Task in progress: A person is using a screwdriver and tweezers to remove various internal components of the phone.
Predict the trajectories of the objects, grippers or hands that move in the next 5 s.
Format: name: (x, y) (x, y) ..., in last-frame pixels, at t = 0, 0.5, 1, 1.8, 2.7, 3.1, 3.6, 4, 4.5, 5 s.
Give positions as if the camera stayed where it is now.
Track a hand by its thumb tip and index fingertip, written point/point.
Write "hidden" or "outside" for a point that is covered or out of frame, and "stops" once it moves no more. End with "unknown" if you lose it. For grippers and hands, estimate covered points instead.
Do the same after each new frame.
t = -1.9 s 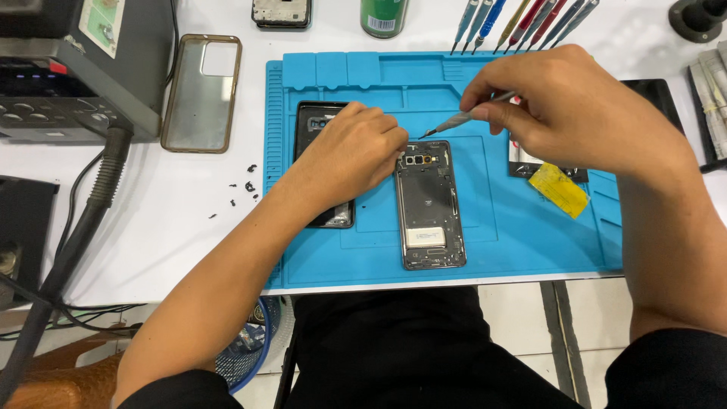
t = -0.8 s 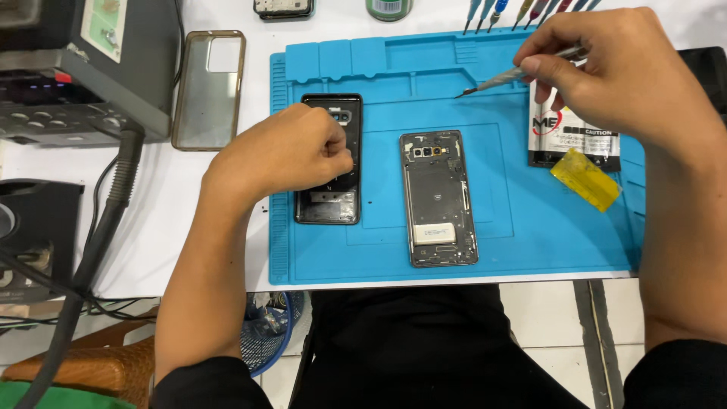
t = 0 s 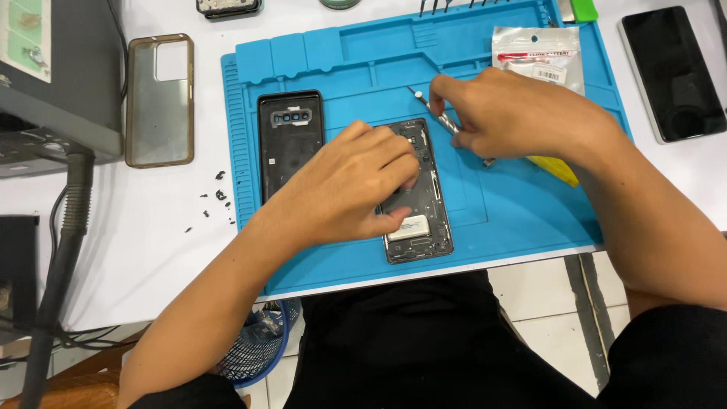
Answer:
black inner cover plate: (418, 173) (404, 166) (404, 164) (406, 168) (393, 164) (393, 160) (405, 166) (410, 173) (407, 167) (405, 165)
left hand: (407, 212)/(400, 186) (381, 201)/(394, 221) (383, 215)/(402, 208) (377, 202)/(394, 219) (378, 202)/(373, 235) (389, 202)/(386, 221) (399, 197)/(388, 222) (383, 224)/(397, 191) (411, 201)/(394, 224) (407, 208)/(407, 210)
right hand: (458, 141)/(442, 116) (445, 122)/(448, 89) (443, 112)/(450, 86) (440, 109)/(447, 87) (418, 216)/(439, 207) (428, 203)/(445, 199) (446, 151)/(453, 167) (445, 153)/(450, 169) (448, 157)/(441, 169) (453, 192)/(446, 177)

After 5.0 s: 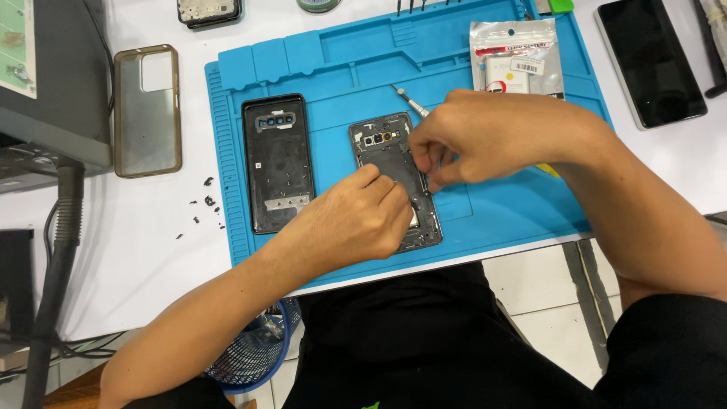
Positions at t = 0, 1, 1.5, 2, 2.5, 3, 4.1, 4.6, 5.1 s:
black inner cover plate: (391, 162) (392, 161) (391, 161) (392, 160) (392, 158) (391, 155) (375, 84) (365, 61) (366, 64)
left hand: (391, 205)/(392, 207) (396, 199)/(392, 204) (393, 194)/(392, 201) (391, 188)/(391, 199) (399, 186)/(388, 197) (398, 188)/(391, 196) (368, 94)/(349, 64) (360, 65)/(340, 50) (362, 73)/(344, 43)
right hand: (435, 187)/(429, 173) (436, 219)/(443, 205) (436, 220)/(443, 204) (435, 221)/(443, 205) (434, 221)/(444, 205) (434, 221)/(444, 204) (431, 223)/(438, 203) (429, 219)/(423, 170) (385, 259)/(381, 214)

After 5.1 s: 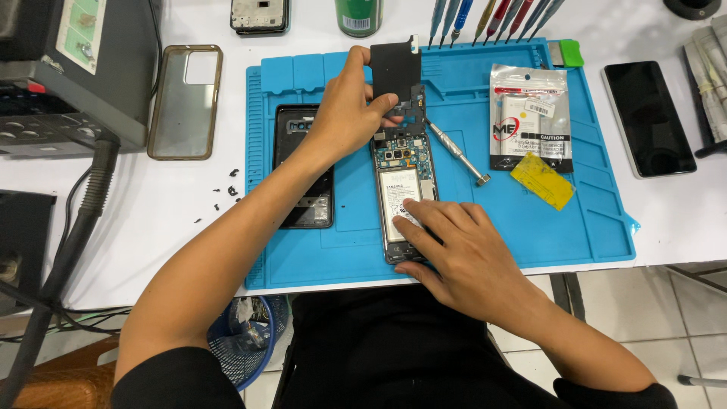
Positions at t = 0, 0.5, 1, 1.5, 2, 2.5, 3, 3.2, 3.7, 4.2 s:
black inner cover plate: (398, 87) (366, 57) (296, 143) (309, 168) (294, 150) stops
left hand: (394, 95)/(381, 67) (363, 62)/(354, 42) (281, 138)/(283, 134) (279, 150)/(319, 136) (382, 145)/(392, 136) (404, 177)/(403, 131) (410, 182)/(410, 140) (407, 183)/(409, 147) stops
right hand: (395, 266)/(397, 223) (398, 266)/(398, 221) (397, 267)/(395, 223) (396, 266)/(396, 222) (397, 265)/(399, 221) (395, 264)/(401, 223) (428, 162)/(429, 166) (425, 161)/(424, 169) (427, 161)/(428, 172) (431, 162)/(429, 175)

